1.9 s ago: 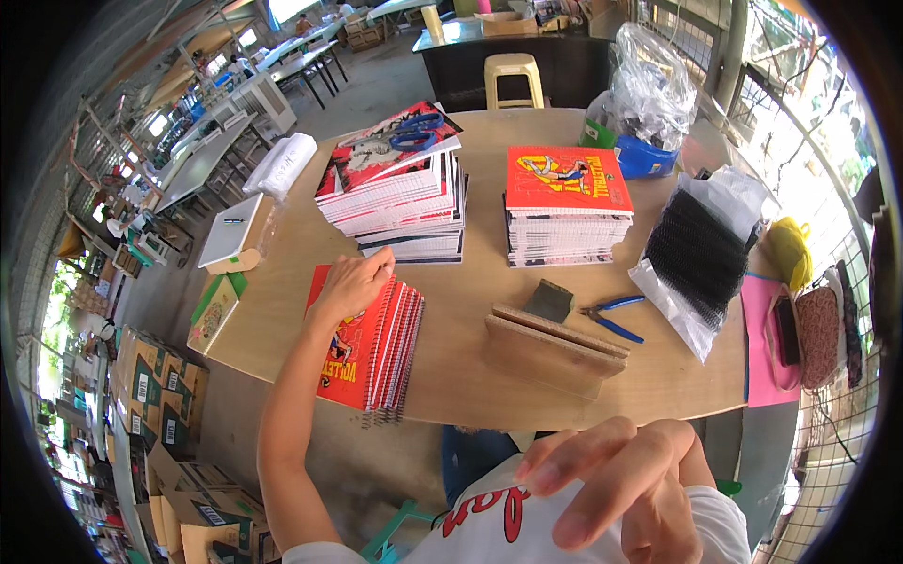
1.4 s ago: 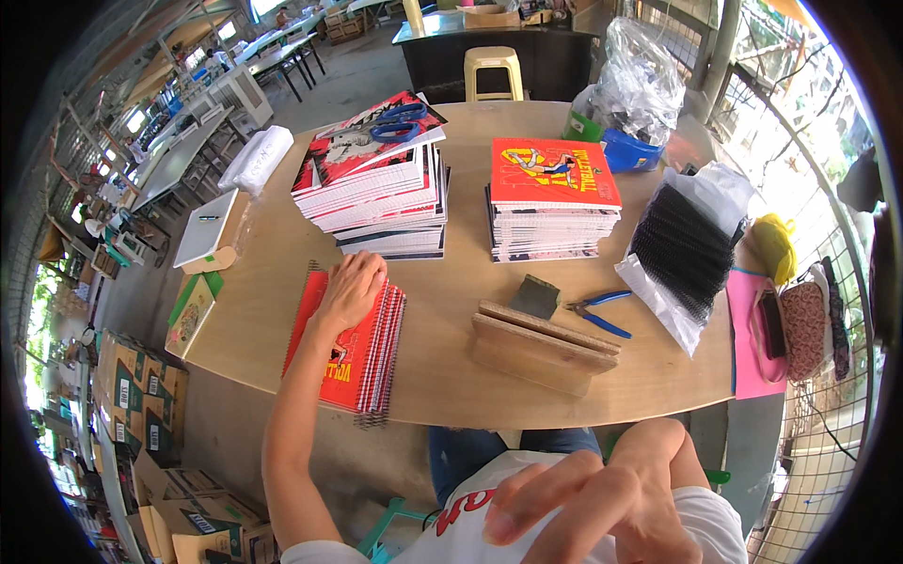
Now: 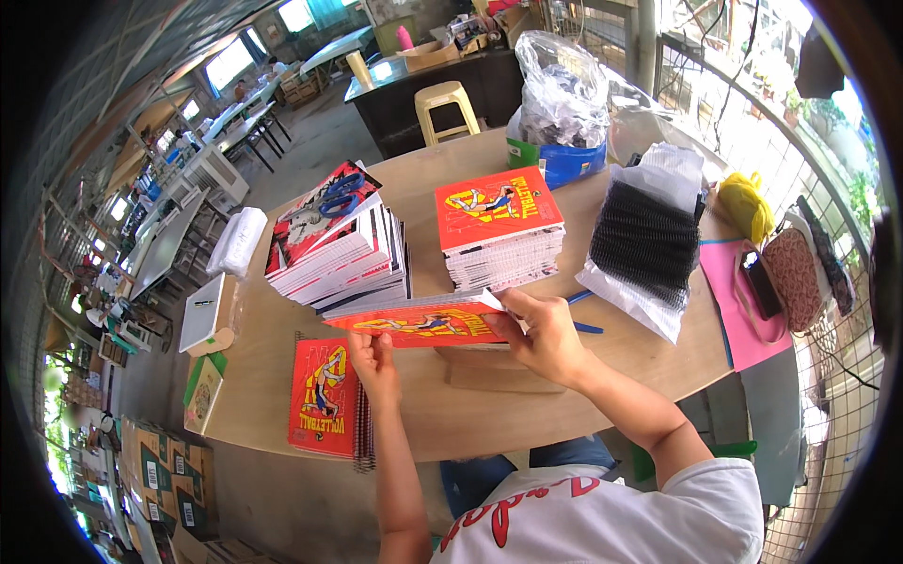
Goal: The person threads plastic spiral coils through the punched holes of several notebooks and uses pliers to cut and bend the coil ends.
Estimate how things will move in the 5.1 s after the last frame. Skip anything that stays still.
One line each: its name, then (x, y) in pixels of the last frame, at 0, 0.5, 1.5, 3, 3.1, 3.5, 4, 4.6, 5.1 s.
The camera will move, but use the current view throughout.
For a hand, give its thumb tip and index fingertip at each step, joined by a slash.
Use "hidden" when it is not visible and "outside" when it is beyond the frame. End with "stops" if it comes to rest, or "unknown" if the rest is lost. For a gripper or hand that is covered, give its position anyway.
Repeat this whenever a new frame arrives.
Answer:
red volleyball notebook: (420, 321) (423, 324) (512, 350) (536, 343) (530, 348) (528, 350) (530, 346) (524, 349) (473, 360)
black spiral coil: hidden hidden hidden hidden (593, 318) (549, 349) (548, 350) (610, 345) (615, 346)
left hand: (386, 331)/(358, 308) (396, 321)/(370, 300) (459, 379)/(448, 348) (555, 346)/(546, 328) (551, 357)/(551, 350) (548, 376)/(559, 371) (552, 368)/(560, 362) (557, 354)/(553, 349) (592, 364)/(589, 343)
right hand: (495, 317)/(495, 309) (514, 315)/(514, 307) (554, 368)/(583, 314) (631, 290)/(617, 267) (609, 331)/(595, 317) (598, 358)/(585, 347) (591, 367)/(583, 358) (574, 363)/(573, 338) (536, 301)/(533, 278)

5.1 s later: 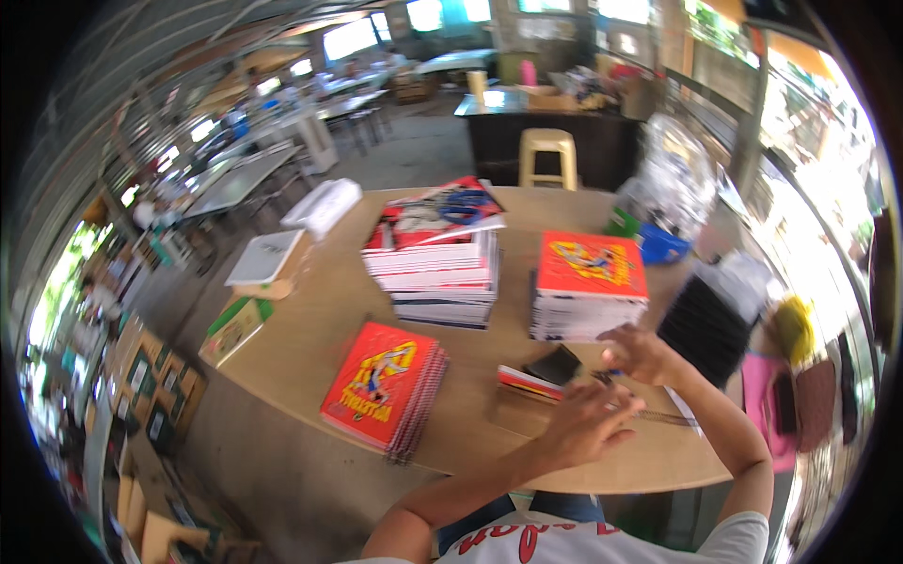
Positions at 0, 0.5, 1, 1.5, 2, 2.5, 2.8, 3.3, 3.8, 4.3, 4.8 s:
red volleyball notebook: (553, 391) (551, 383) (568, 393) (568, 395) (563, 400) (575, 404) stops
black spiral coil: (656, 416) (659, 428) (653, 420) (647, 431) (632, 426) (644, 426) (650, 425) (647, 426) (628, 427) (607, 410) (595, 407)
dark green rubber pad: (553, 365) (627, 360) (624, 389) (625, 398) (601, 386) (627, 395) (644, 381) (637, 389) (602, 394) (580, 383) (565, 377)
left hand: (632, 427)/(636, 408) (631, 419)/(627, 407) (613, 422)/(601, 383) (609, 426)/(604, 367) (561, 406)/(521, 378) (579, 408)/(539, 386) (589, 402)/(561, 379) (578, 400)/(568, 392) (553, 390)/(551, 382) (530, 384)/(529, 374) (529, 384)/(527, 365)
right hand: (600, 360)/(600, 339) (634, 373)/(627, 350) (633, 398)/(624, 387) (630, 391)/(611, 386) (613, 390)/(603, 383) (637, 395)/(627, 395) (654, 377)/(644, 383) (651, 371)/(619, 386) (606, 383)/(593, 388) (587, 390)/(580, 386) (571, 385)/(577, 380)

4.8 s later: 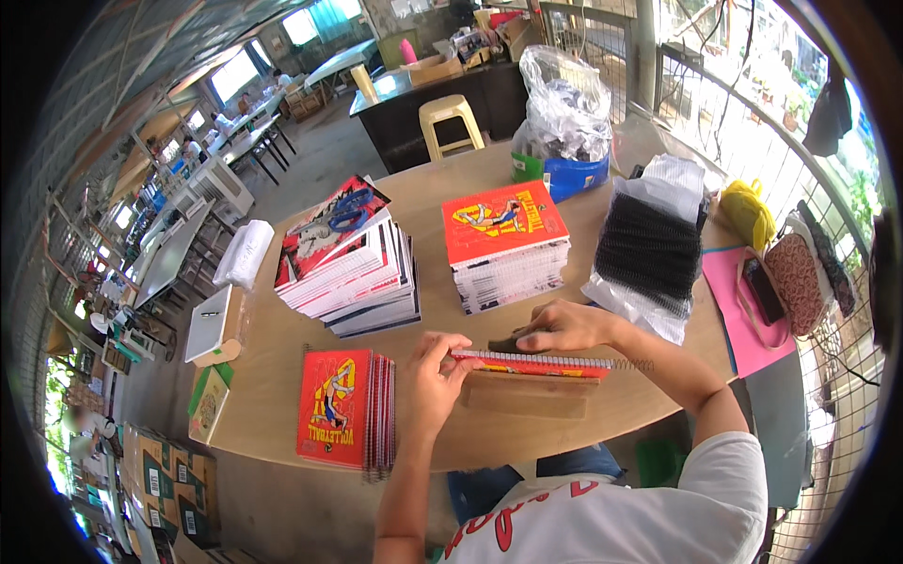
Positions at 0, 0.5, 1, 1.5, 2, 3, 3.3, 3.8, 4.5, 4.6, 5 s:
red volleyball notebook: (532, 367) (532, 367) (529, 366) (537, 366) (536, 367) (336, 368) (341, 403) (329, 406) stops
red volleyball notebook: (504, 220) (504, 220) (504, 220) (504, 220) (504, 220) (504, 220) (504, 220) (504, 220) (516, 262) (473, 302) (457, 342)
black spiral coil: (556, 361) (549, 361) (540, 360) (545, 357) (544, 359) (386, 386) (373, 410) (369, 411) (361, 413) stops
dark green rubber pad: (511, 343) (500, 339) (486, 342) (498, 325) stops
blue-handled pliers: (579, 320) (579, 320) (579, 320) (575, 276) (457, 299) (607, 304) (570, 329) (584, 324) stops
slotted wooden stand: (526, 395) (526, 395) (526, 395) (526, 395) (526, 395) (526, 395) (526, 395) (525, 366) (515, 378) stops
left hand: (476, 361)/(466, 344) (473, 363)/(449, 325) (475, 365)/(444, 331) (475, 354)/(471, 345) (475, 356)/(469, 353) (277, 361)/(271, 343) (298, 400)/(295, 391) (414, 317)/(404, 294) (433, 283)/(420, 275) (417, 324)/(396, 303) (426, 362)/(408, 345)
right hand: (520, 348)/(529, 338) (501, 329)/(518, 338) (494, 348)/(493, 333) (572, 292)/(566, 260) (486, 329)/(470, 326) (599, 311)/(598, 292) (576, 338)/(576, 314) (567, 368)/(568, 337) (588, 267)/(611, 206) (542, 297)/(543, 273) (520, 334)/(516, 324)

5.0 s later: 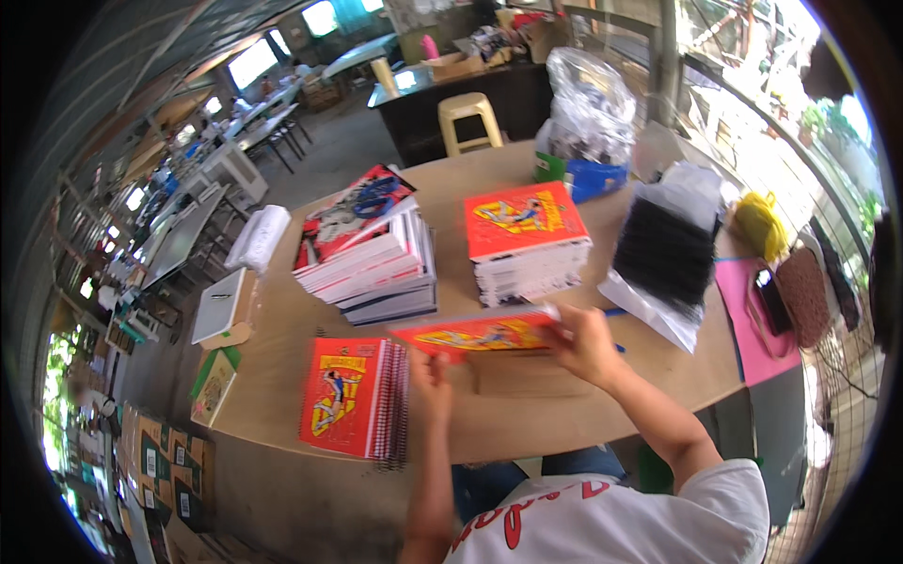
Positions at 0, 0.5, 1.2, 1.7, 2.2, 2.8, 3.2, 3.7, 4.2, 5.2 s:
red volleyball notebook: (477, 334) (541, 345) (533, 344) (531, 340) (531, 346) (532, 348) (531, 350) (530, 351) (527, 359) (540, 355)
black spiral coil: hidden hidden hidden (670, 263) (625, 326) (622, 339) (627, 344) (639, 351) (658, 368) (642, 361)
dark green rubber pad: (520, 319) (520, 319) (520, 319) (520, 319) (520, 319) (520, 319) (520, 319) (520, 319) (516, 322) (594, 333)
left hand: (444, 353)/(426, 335) (568, 373)/(555, 339) (612, 336)/(608, 317) (618, 346)/(605, 310) (590, 345)/(589, 339) (594, 347)/(591, 342) (592, 347)/(588, 340) (592, 350)/(588, 346) (613, 370)/(603, 364) (586, 365)/(565, 334)
right hand: (542, 328)/(540, 318) (584, 362)/(594, 329) (656, 282)/(660, 278) (662, 268)/(665, 260) (625, 333)/(613, 313) (616, 351)/(611, 340) (616, 358)/(612, 332) (607, 360)/(607, 345) (527, 340)/(535, 304) (604, 337)/(590, 332)

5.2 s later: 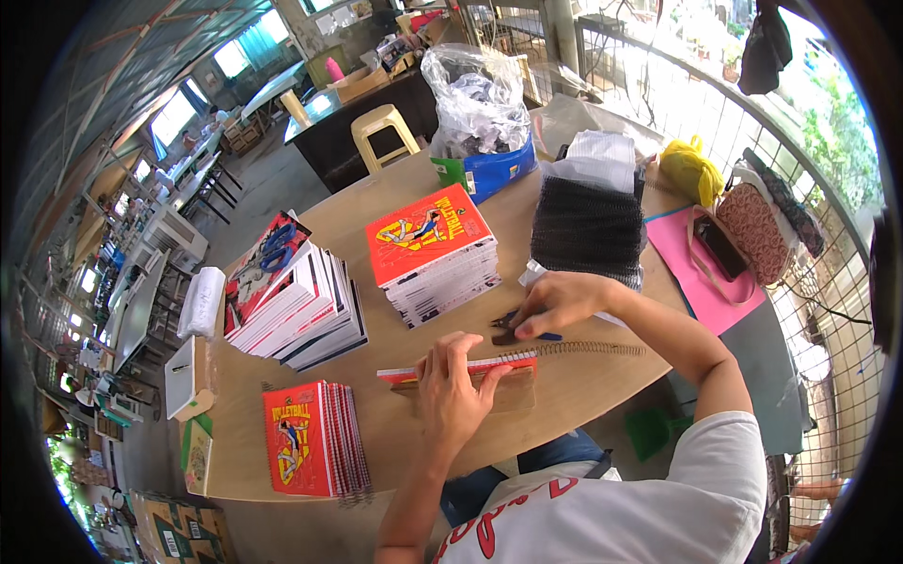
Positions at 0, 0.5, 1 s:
black spiral coil: (576, 348) (574, 352) (539, 362)
dark green rubber pad: (514, 334) (520, 330) (497, 346)
left hand: (511, 369)/(478, 345) (512, 367)/(466, 325) (457, 371)/(410, 364)
right hand: (525, 336)/(516, 331) (519, 316)/(499, 319) (498, 343)/(488, 337)

